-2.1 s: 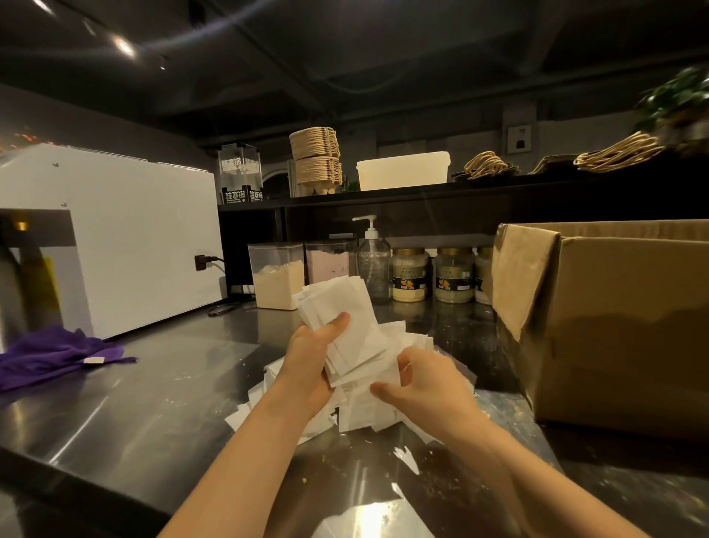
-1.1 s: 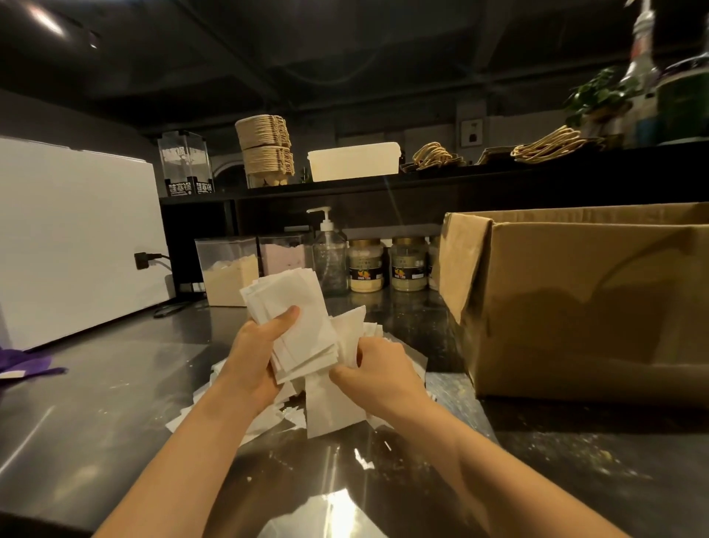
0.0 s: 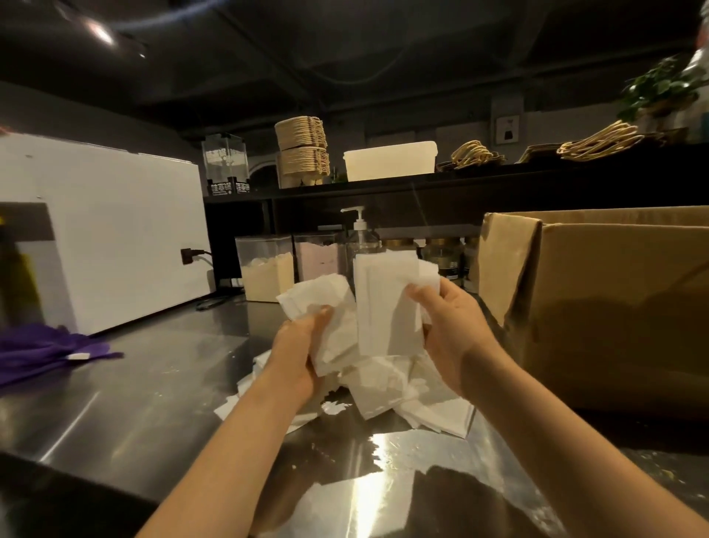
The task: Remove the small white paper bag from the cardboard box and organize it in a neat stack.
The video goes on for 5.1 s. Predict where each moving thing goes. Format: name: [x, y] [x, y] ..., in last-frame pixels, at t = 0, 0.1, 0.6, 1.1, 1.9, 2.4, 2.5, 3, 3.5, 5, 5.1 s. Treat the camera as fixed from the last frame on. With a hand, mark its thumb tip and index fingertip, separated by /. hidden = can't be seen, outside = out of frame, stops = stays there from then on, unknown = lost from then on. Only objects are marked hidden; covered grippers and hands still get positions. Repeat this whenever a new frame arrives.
stack of small white paper bags: [327, 319] [330, 327] [358, 343] [372, 352] [373, 344] [332, 320] [324, 319] [327, 319] [328, 323] [359, 338] [344, 328]
small bunch of white paper bags: [390, 303] [378, 297] [392, 324] [413, 312] hidden hidden hidden hidden hidden hidden hidden
small white paper bag: hidden hidden hidden hidden hidden [388, 358] [388, 358] [394, 348] [408, 315] hidden hidden
left hand: [338, 306]/[333, 302] [360, 316]/[354, 310] [369, 307]/[379, 306] [383, 339]/[386, 315] [355, 304]/[375, 311] [344, 309]/[343, 301] [337, 306]/[334, 299] [336, 305]/[334, 301] [336, 306]/[332, 301] [369, 325]/[371, 315] [354, 313]/[358, 310]
right hand: [407, 283]/[399, 276] [394, 283]/[385, 268] [383, 314]/[388, 317] [422, 292]/[415, 292] [391, 311]/[397, 332] [408, 314]/[413, 313] [400, 330]/[409, 347] [375, 363]/[402, 347] [417, 319]/[415, 307] [402, 297]/[385, 319] [416, 305]/[411, 311]

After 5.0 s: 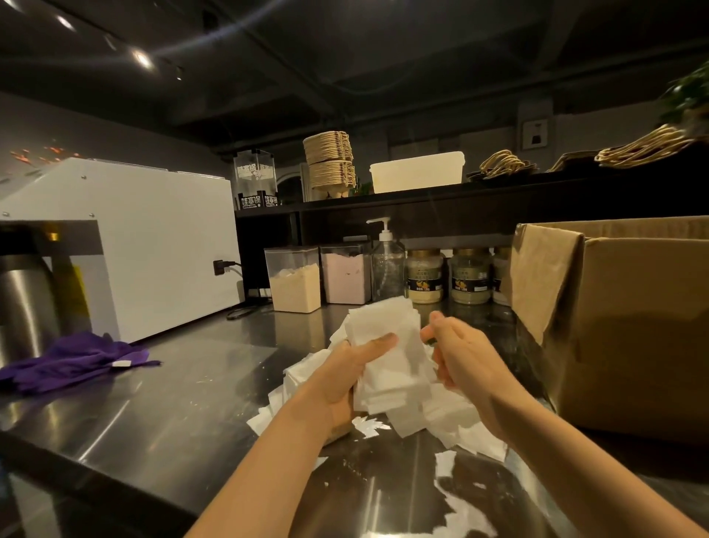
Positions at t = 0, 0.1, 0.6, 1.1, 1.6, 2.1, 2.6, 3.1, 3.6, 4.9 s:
stack of small white paper bags: [388, 353] [373, 342] [358, 337] [364, 337] [365, 338] [369, 340] [385, 352] [398, 364] [407, 363] [400, 370]
small bunch of white paper bags: hidden hidden [441, 379] [452, 377] [453, 376] [462, 356] [420, 282] [408, 319] [419, 322] [396, 340]
left hand: [399, 340]/[400, 329] [383, 327]/[386, 324] [359, 322]/[359, 318] [364, 323]/[363, 320] [366, 323]/[365, 318] [373, 325]/[372, 323] [385, 334]/[391, 327] [385, 331]/[401, 323] [411, 350]/[416, 326] [424, 365]/[431, 349]
right hand: [432, 312]/[414, 334] [446, 320]/[441, 325] [441, 361]/[438, 356] [465, 350]/[452, 356] [461, 359]/[450, 358] [463, 341]/[460, 336] [435, 302]/[436, 292] [422, 332]/[425, 330] [430, 326]/[439, 322] [397, 332]/[405, 308]

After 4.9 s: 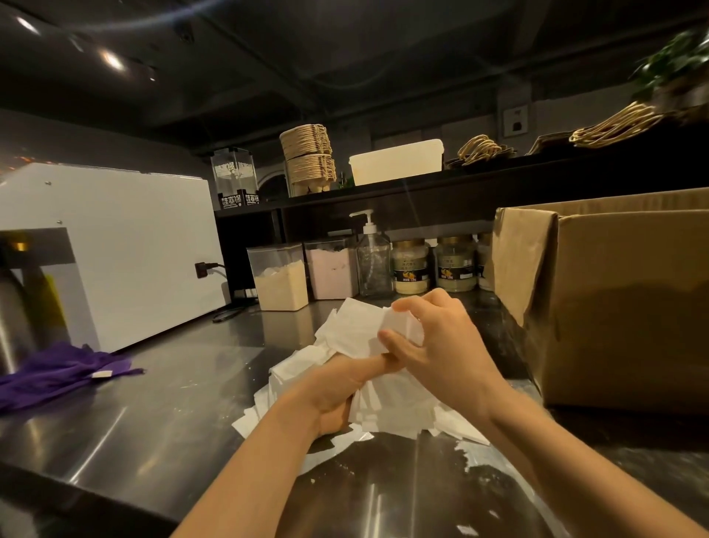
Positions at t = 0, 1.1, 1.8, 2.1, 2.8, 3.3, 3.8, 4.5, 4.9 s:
stack of small white paper bags: [382, 361] [388, 350] [391, 355] [392, 353] [393, 351] [443, 369] [545, 436] [537, 443] [541, 447]
small bunch of white paper bags: [377, 331] [397, 328] [423, 317] [410, 342] hidden hidden hidden hidden hidden
left hand: [406, 354]/[413, 338] [389, 345]/[392, 329] [390, 348]/[395, 328] [387, 341]/[401, 325] [397, 329]/[403, 321] [451, 371]/[436, 337] [514, 458]/[490, 388] [518, 468]/[501, 396] [532, 471]/[500, 374]
right hand: [378, 323]/[386, 299] [413, 316]/[414, 312] [428, 298]/[427, 299] [405, 313]/[414, 295] [384, 319]/[424, 276] [467, 393]/[478, 348] [577, 446]/[568, 378] [568, 444]/[583, 344] [569, 456]/[568, 351]

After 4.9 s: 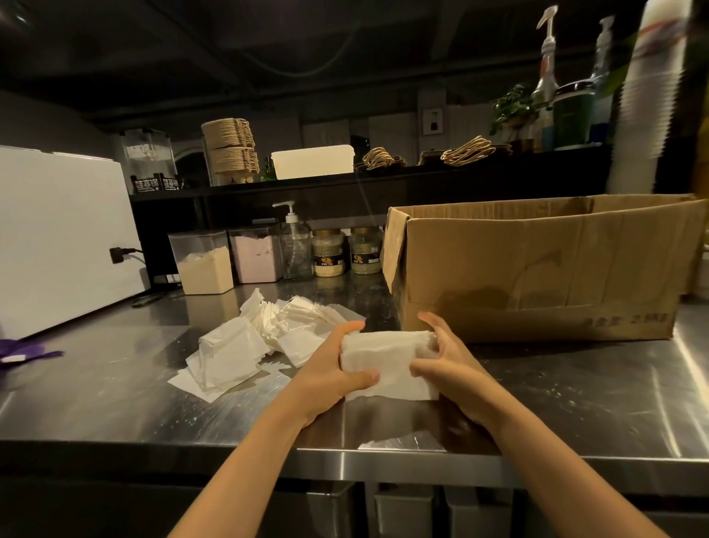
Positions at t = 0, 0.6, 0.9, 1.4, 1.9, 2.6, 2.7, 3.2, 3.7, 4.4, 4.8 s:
stack of small white paper bags: [389, 364] [389, 361] [389, 365] [380, 354] [343, 304] [302, 138] [306, 134] [324, 113] [328, 117] [337, 161] [337, 152]
left hand: [381, 377]/[368, 322] [377, 370]/[356, 313] [376, 373]/[356, 316] [362, 346]/[339, 313] [339, 282]/[322, 260] [298, 130]/[305, 154] [303, 125]/[307, 147] [321, 117]/[326, 125] [326, 120]/[326, 124] [338, 164]/[333, 173] [330, 145]/[331, 144]
right hand: [403, 366]/[411, 306] [407, 364]/[415, 302] [402, 367]/[410, 309] [393, 365]/[390, 335] [338, 298]/[338, 305] [297, 126]/[309, 133] [300, 124]/[316, 131] [325, 112]/[325, 117] [329, 119]/[333, 128] [341, 163]/[346, 164] [344, 144]/[343, 152]

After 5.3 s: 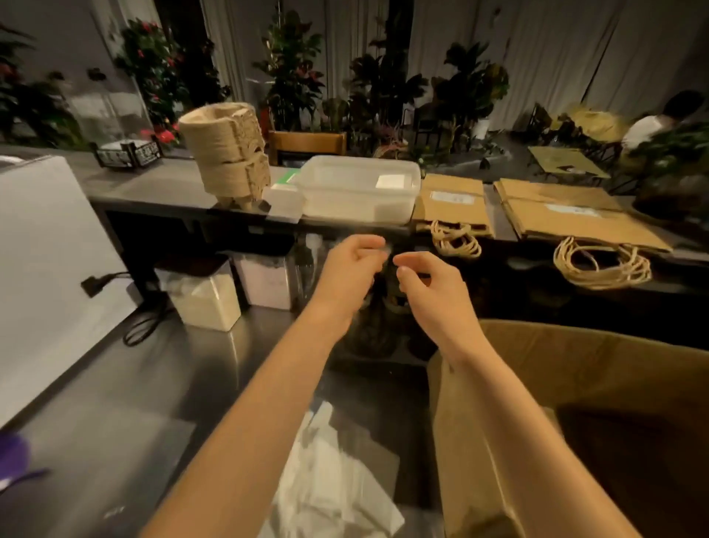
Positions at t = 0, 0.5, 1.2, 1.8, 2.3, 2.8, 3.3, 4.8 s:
stack of small white paper bags: hidden hidden [333, 499] [367, 487] [372, 484] [360, 527] [325, 534] outside
left hand: [385, 253]/[389, 238] [301, 474]/[307, 462] [254, 520]/[258, 501] [268, 520]/[273, 503] [276, 524]/[280, 507] [275, 496]/[288, 486] [316, 523]/[323, 501] [249, 537]/[253, 517]
right hand: [401, 262]/[391, 252] [377, 485]/[378, 458] [329, 492]/[330, 479] [370, 493]/[366, 482] [381, 481]/[378, 475] [371, 480]/[375, 494] [345, 478]/[342, 479] [327, 487]/[322, 467]

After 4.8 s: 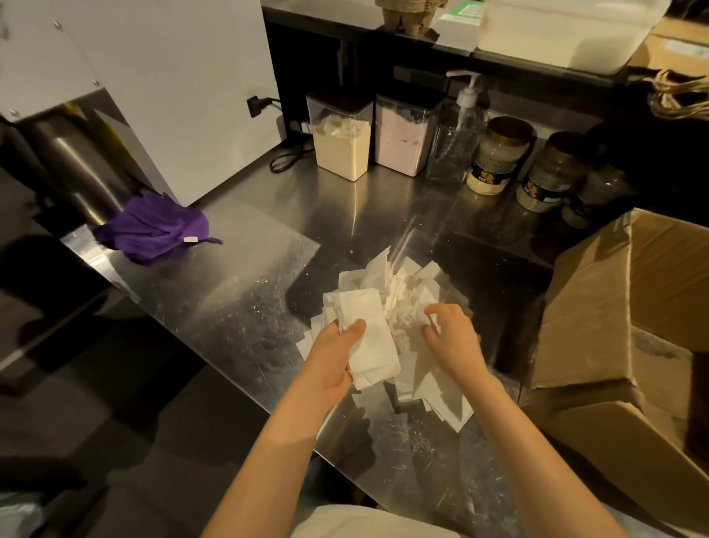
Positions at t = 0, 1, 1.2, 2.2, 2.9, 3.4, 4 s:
stack of small white paper bags: [367, 336] [369, 348] [378, 353] [388, 351] [392, 350] [406, 356] [374, 348]
small bunch of white paper bags: [427, 322] [456, 311] [454, 304] [410, 342] [415, 341] hidden hidden
left hand: [364, 322]/[367, 312] [368, 331]/[369, 321] [376, 333]/[381, 324] [391, 328]/[399, 316] [399, 337]/[407, 320] [407, 332]/[408, 319] [377, 336]/[375, 325]
right hand: [425, 322]/[423, 308] [468, 303]/[461, 308] [477, 291]/[461, 291] [429, 309]/[424, 317] [422, 318]/[429, 292] [421, 314]/[428, 299] [435, 328]/[456, 303]

